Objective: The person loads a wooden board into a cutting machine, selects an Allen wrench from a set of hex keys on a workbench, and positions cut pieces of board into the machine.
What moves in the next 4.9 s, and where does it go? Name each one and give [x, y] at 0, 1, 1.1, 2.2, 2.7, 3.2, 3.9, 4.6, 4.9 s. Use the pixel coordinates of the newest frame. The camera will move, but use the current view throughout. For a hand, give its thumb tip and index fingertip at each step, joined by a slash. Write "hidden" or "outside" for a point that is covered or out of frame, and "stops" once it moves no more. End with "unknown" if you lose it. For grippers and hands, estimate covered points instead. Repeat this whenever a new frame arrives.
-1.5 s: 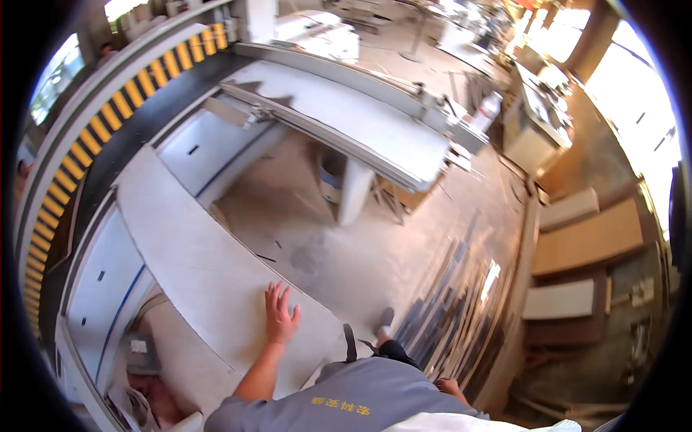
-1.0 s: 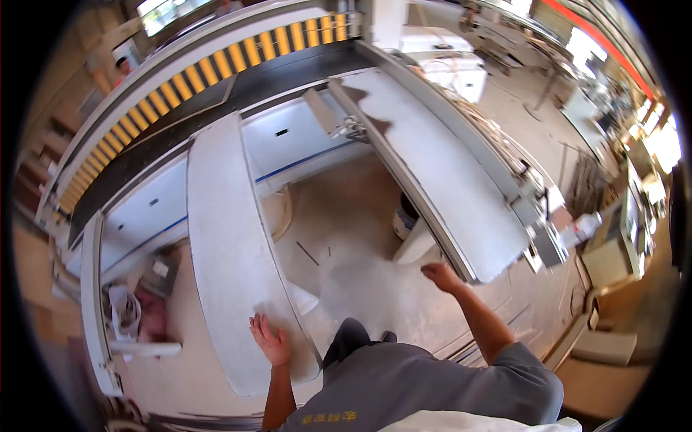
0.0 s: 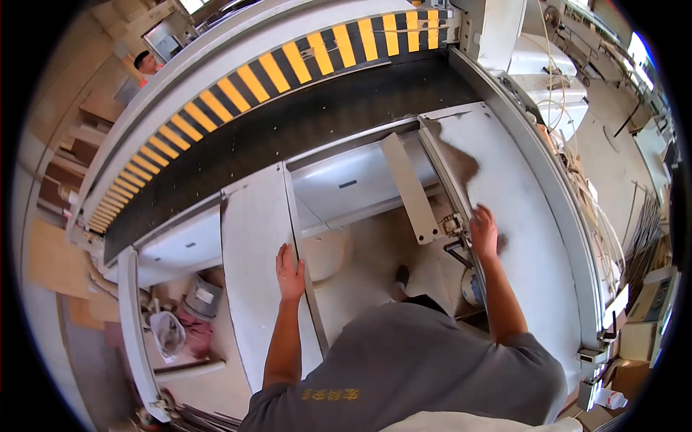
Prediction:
large dark wooden board: [308, 84] [350, 71] [362, 71] [342, 74] [342, 74] hidden hidden hidden hidden
left hand: [301, 259]/[291, 244] [337, 73]/[325, 73] [344, 75]/[332, 74] [391, 95]/[384, 85] [424, 127]/[424, 119] outside [539, 48]/[541, 50] outside/[474, 429] outside
right hand: [474, 219]/[476, 210] [473, 173]/[488, 161] [474, 174]/[489, 162] [470, 175]/[486, 165] [471, 171]/[486, 164] [472, 175]/[489, 166] [472, 303]/[482, 307] outside outside

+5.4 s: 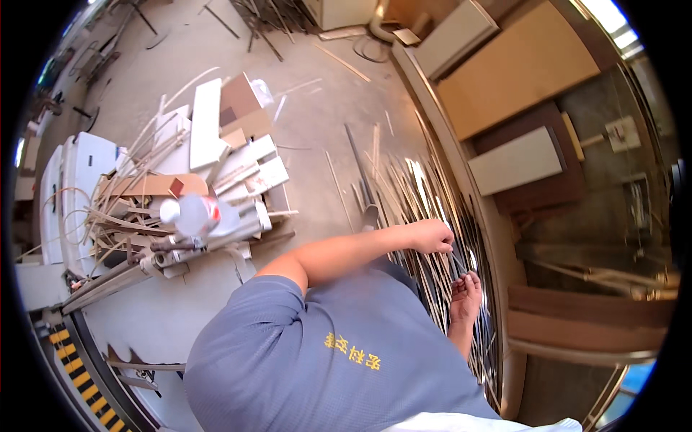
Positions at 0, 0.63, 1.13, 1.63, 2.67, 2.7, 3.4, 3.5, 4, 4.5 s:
silver Allen wrench: [456, 265] [398, 68] outside outside outside outside outside outside outside outside
left hand: [448, 247]/[443, 245] [338, 72]/[337, 76] [339, 2]/[338, 5] outside outside outside outside outside outside outside
right hand: [470, 274]/[470, 270] [375, 59]/[374, 62] outside outside outside outside outside outside outside outside

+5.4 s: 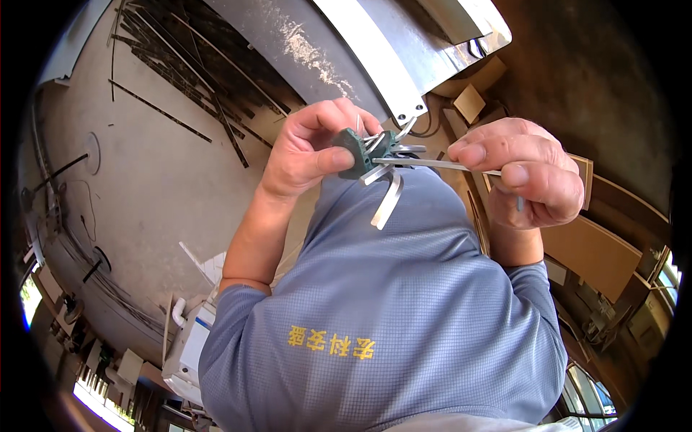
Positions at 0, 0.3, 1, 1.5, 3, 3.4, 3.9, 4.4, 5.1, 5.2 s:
silver Allen wrench: [441, 164] [438, 151] hidden hidden hidden hidden hidden hidden hidden hidden
hex key set in green holder: [365, 153] [362, 149] [311, 58] [320, 58] hidden hidden hidden hidden hidden hidden
left hand: [350, 157]/[345, 145] [350, 154]/[344, 141] [309, 53]/[305, 57] [317, 48]/[307, 52] [477, 338]/[479, 334] [466, 355]/[467, 350] [448, 394]/[450, 394] [401, 407]/[400, 408] [362, 419]/[362, 420] [355, 420]/[356, 421]
right hand: [484, 167]/[497, 167] [464, 148]/[468, 144] [448, 129]/[450, 92] [439, 251]/[451, 244] [449, 378]/[449, 378] [429, 394]/[429, 394] [412, 405]/[411, 407] [377, 414]/[374, 415] [331, 417]/[326, 420] [320, 413]/[314, 414]

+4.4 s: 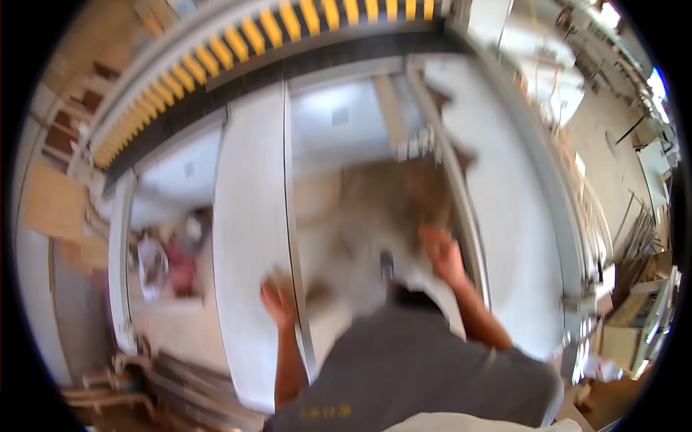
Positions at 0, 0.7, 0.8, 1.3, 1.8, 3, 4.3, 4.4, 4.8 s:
left hand: [281, 286]/[267, 278] [262, 144]/[253, 140] [258, 124]/[249, 123] [252, 114]/[239, 120] [249, 114]/[236, 121] unknown
right hand: [430, 246]/[426, 232] [434, 113]/[440, 100] [441, 105]/[451, 97] [450, 99]/[471, 104] [451, 102]/[471, 105] [453, 104]/[472, 107] unknown

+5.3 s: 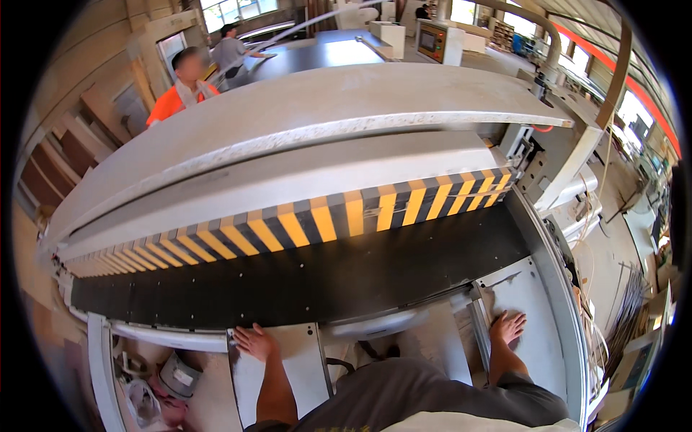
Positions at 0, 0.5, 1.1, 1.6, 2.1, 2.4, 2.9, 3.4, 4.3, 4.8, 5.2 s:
left hand: [254, 323]/[237, 327] [256, 324]/[239, 321] [294, 329]/[278, 319] [301, 338]/[287, 329] [301, 339]/[288, 330] [315, 344]/[304, 334] [346, 349]/[343, 342] [343, 344]/[340, 335] [341, 342]/[337, 331] [330, 335]/[317, 323] [329, 333]/[313, 321]
right hand: [507, 311]/[523, 312] [523, 325]/[540, 319] [520, 332]/[536, 328] [515, 334]/[529, 328] stops

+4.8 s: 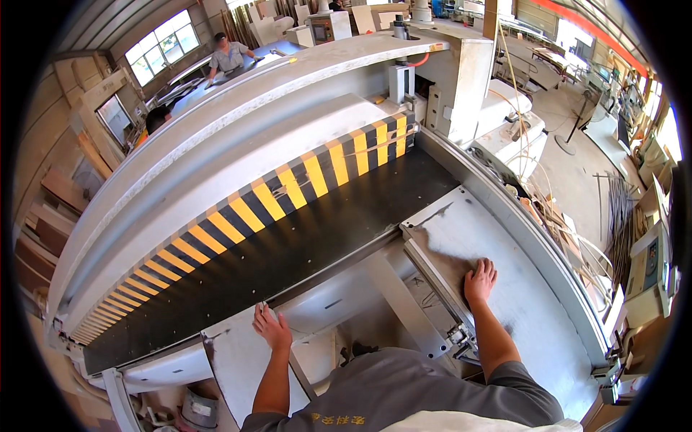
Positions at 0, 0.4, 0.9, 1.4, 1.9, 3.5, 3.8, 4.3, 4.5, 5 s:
long thin wood strip: hidden hidden hidden hidden hidden [382, 353] [470, 377] [653, 286] [665, 260] hidden
left hand: [281, 314]/[267, 305] [282, 313]/[265, 305] [278, 304]/[263, 295] [307, 253]/[298, 241] [329, 227]/[325, 216] [317, 388]/[311, 381] [445, 424]/outside [434, 336]/[451, 316] [382, 345]/[386, 328] [300, 350]/[296, 335]
right hand: [473, 272]/[482, 260] [474, 272]/[483, 261] [473, 271]/[482, 259] [476, 276]/[485, 263] [477, 277]/[485, 263] [466, 309]/[466, 298] [466, 375]/[464, 369] [623, 322]/[624, 320] [654, 279]/[658, 292] [544, 284]/[557, 274]

